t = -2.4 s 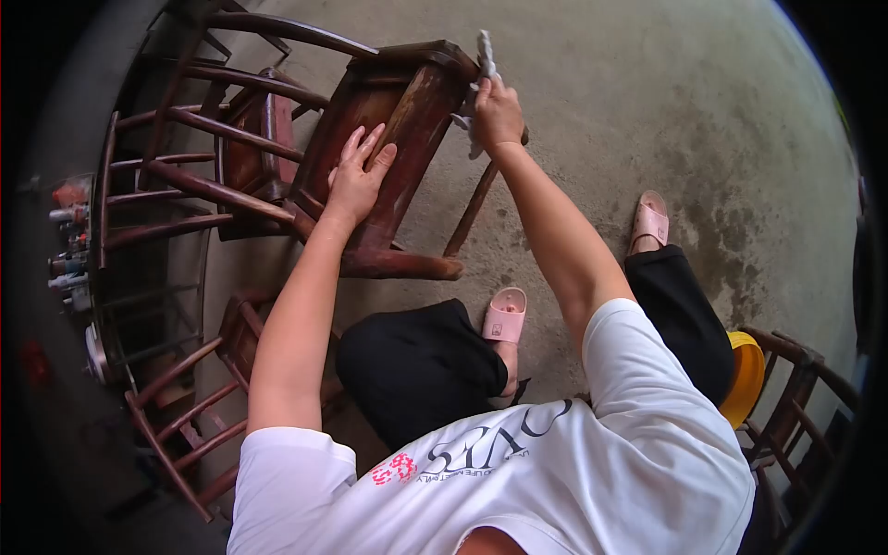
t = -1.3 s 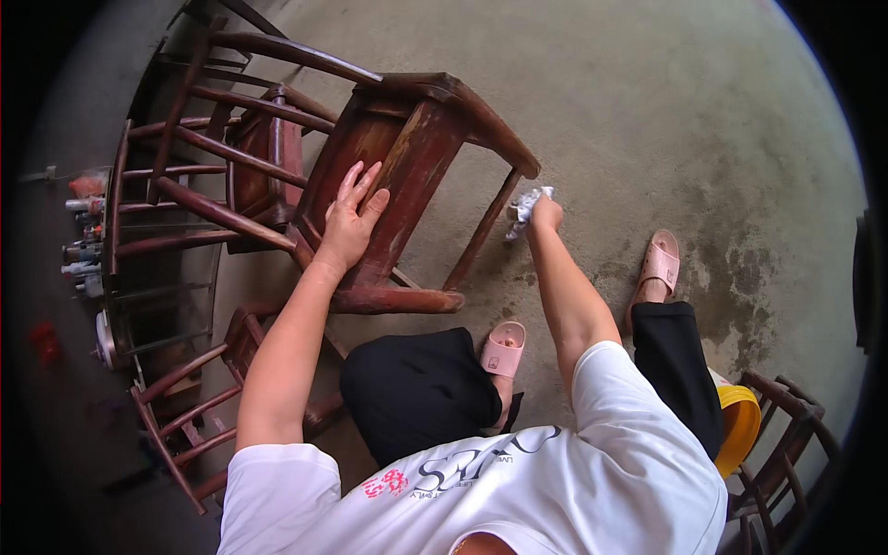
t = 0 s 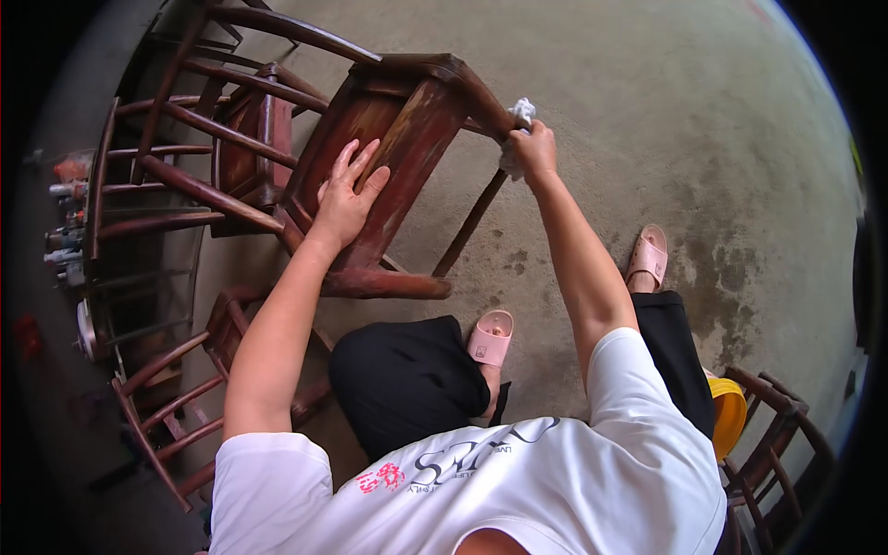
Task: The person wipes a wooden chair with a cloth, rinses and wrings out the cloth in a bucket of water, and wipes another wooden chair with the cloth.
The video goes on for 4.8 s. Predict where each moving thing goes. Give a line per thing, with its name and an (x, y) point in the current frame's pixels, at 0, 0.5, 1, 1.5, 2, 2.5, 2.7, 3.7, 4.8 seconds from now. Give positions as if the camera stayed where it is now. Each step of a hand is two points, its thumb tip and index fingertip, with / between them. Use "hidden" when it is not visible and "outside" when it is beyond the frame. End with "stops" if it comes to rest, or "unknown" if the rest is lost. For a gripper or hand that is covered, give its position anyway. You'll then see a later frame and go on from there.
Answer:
dark red wooden chair: hidden (360, 151) (366, 165) (373, 179) (371, 190) (371, 190) (371, 190) (369, 190) (353, 95)
white cloth: (518, 136) (504, 138) (453, 132) (445, 383) (385, 388) (414, 328) (360, 357) (477, 361) (554, 346)
right hand: (511, 135)/(520, 127) (503, 137)/(507, 127) (472, 133)/(462, 113) (557, 327)/(484, 264) (414, 357)/(403, 343) (408, 335)/(423, 306) (424, 333)/(437, 309) (491, 286)/(498, 273) (557, 304)/(562, 282)

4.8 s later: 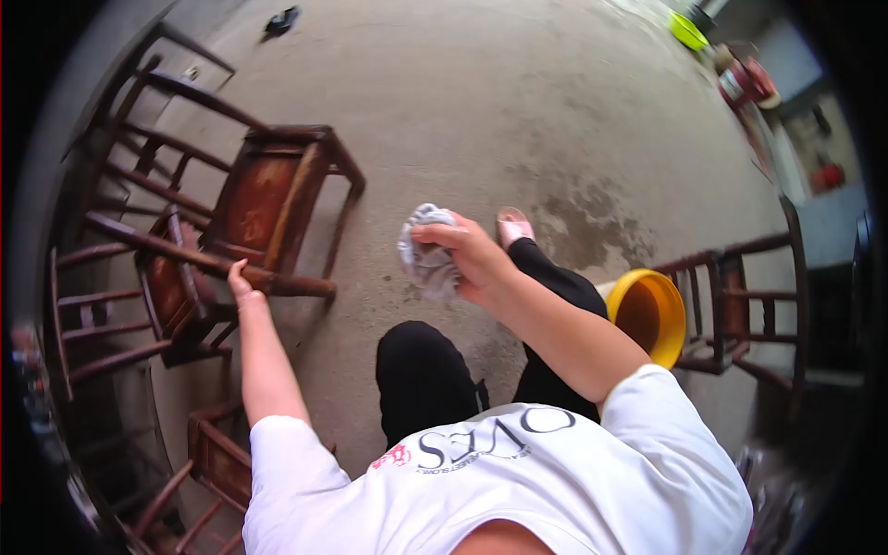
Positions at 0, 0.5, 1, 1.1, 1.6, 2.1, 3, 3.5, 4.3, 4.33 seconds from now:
dark red wooden chair: (728, 308) (728, 308) (728, 308) (728, 308) (728, 308) (742, 313) (560, 149) (471, 169) (458, 226) (460, 223)
white cloth: (429, 251) (569, 229) (657, 313) (648, 335) (643, 351) stops
left hand: (242, 257)/(248, 259) (349, 246)/(336, 222) (558, 320)/(560, 275) (573, 348)/(562, 253) unknown
right hand: (418, 231)/(419, 226) (563, 189)/(552, 192) (664, 286)/(653, 288) (656, 312)/(650, 313) (752, 276)/(766, 267) (786, 262)/(790, 265) (538, 124)/(563, 103) (580, 119)/(562, 127) (307, 452)/(294, 375) (317, 446)/(299, 371)

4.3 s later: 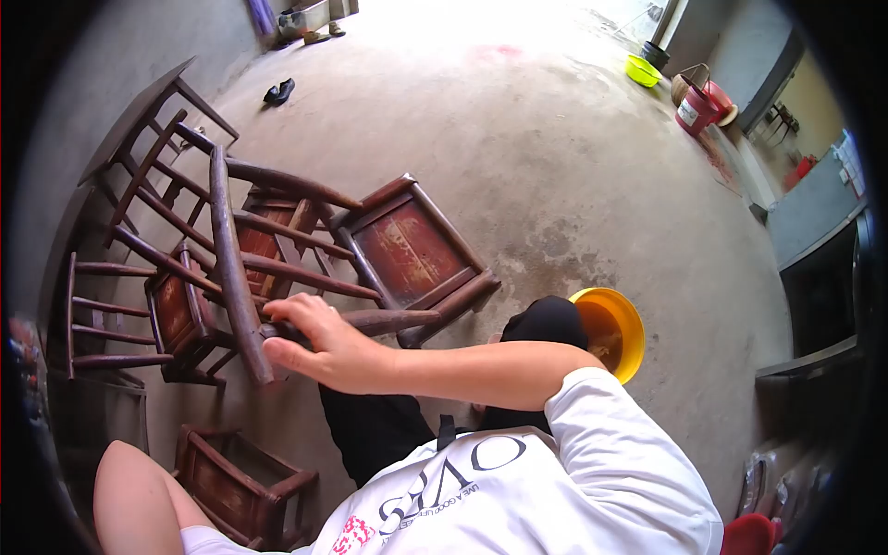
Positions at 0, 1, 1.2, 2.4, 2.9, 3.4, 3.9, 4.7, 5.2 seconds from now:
white cloth: (602, 352) (602, 352) (602, 352) (602, 352) (602, 352) (602, 352) (606, 343) (619, 324) (613, 338)
right hand: (274, 346)/(273, 310) (575, 49)/outside (568, 111)/(375, 12) unknown

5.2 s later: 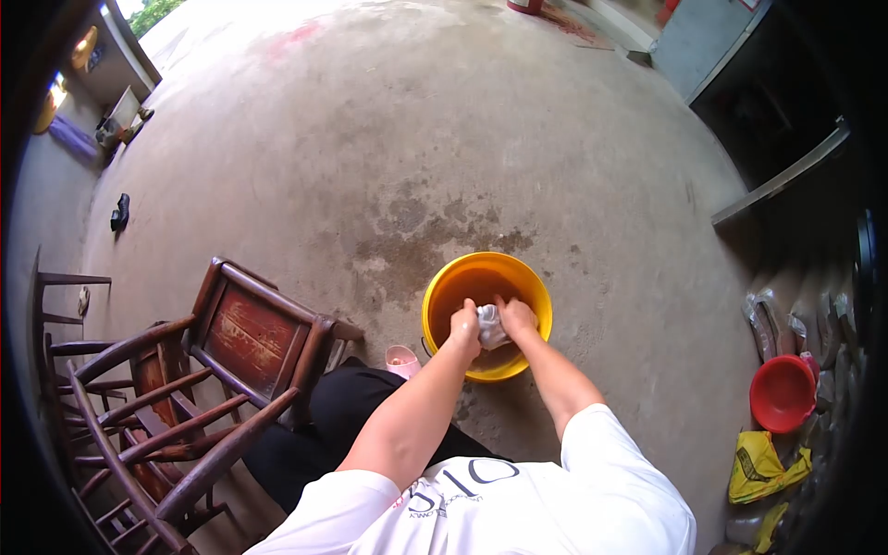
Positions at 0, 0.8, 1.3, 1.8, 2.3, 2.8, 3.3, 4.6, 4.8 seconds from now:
white cloth: (490, 326) (468, 311) (488, 322) (487, 326) (467, 318) (490, 314) (495, 302) (487, 329) (459, 325)
left hand: (470, 299)/(485, 303) (464, 295)/(477, 304) (460, 291)/(469, 300) (445, 302)/(450, 303) (459, 286)/(471, 303) (469, 278)/(487, 287) (459, 288)/(473, 293) (485, 292)/(496, 302) (458, 295)/(476, 304)
right hand: (495, 295)/(505, 305) (457, 323)/(457, 323) (496, 301)/(507, 309) (503, 304)/(501, 301) (469, 308)/(466, 318) (504, 284)/(494, 295) (512, 290)/(508, 286) (485, 285)/(484, 298) (456, 306)/(459, 319)

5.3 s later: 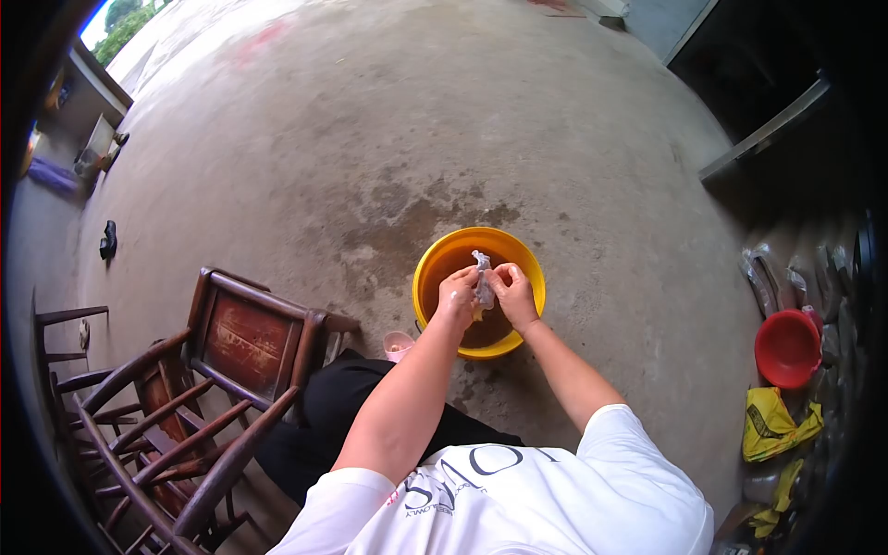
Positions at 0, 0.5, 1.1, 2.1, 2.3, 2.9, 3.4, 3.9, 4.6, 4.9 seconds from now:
white cloth: (481, 282) (482, 273) (469, 297) (473, 292) (452, 286) (473, 321) (473, 291) (459, 292) (470, 272) (475, 275)
left hand: (474, 266)/(483, 264) (478, 263)/(482, 259) (450, 283)/(455, 276) (469, 271)/(476, 273) (453, 274)/(461, 277) (444, 285)/(435, 291) (462, 267)/(481, 280) (471, 285)/(471, 294) (457, 262)/(459, 253) (476, 280)/(465, 255)
right hand: (492, 270)/(497, 275) (510, 262)/(509, 262) (477, 297)/(476, 283) (475, 269)/(480, 279) (449, 280)/(453, 290) (482, 290)/(484, 291) (446, 300)/(456, 306) (455, 277)/(461, 290) (480, 283)/(487, 276) (482, 273)/(485, 266)

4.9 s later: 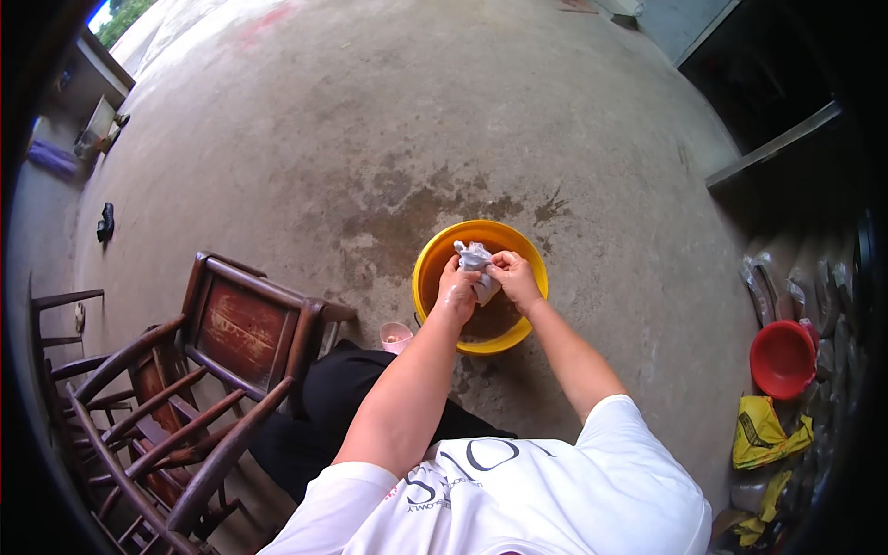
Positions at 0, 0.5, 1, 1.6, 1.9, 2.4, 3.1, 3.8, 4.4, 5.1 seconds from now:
white cloth: (477, 269) (465, 270) (490, 270) (486, 254) (486, 261) (475, 277) (469, 302) (466, 286) (468, 297) (459, 284)
left hand: (479, 274)/(468, 248) (448, 275)/(444, 253) (477, 250)/(451, 256) (458, 248)/(460, 242) (446, 261)/(457, 255) (446, 282)/(446, 284) (440, 286)/(444, 286) (491, 275)/(493, 283) (439, 274)/(435, 283) (444, 263)/(463, 259)
right hand: (484, 267)/(488, 260) (493, 256)/(491, 256) (498, 255)/(494, 244) (513, 249)/(503, 240) (532, 233)/(523, 230) (489, 278)/(506, 263) (491, 286)/(496, 278) (466, 261)/(469, 270) (484, 294)/(486, 282) (442, 281)/(451, 278)

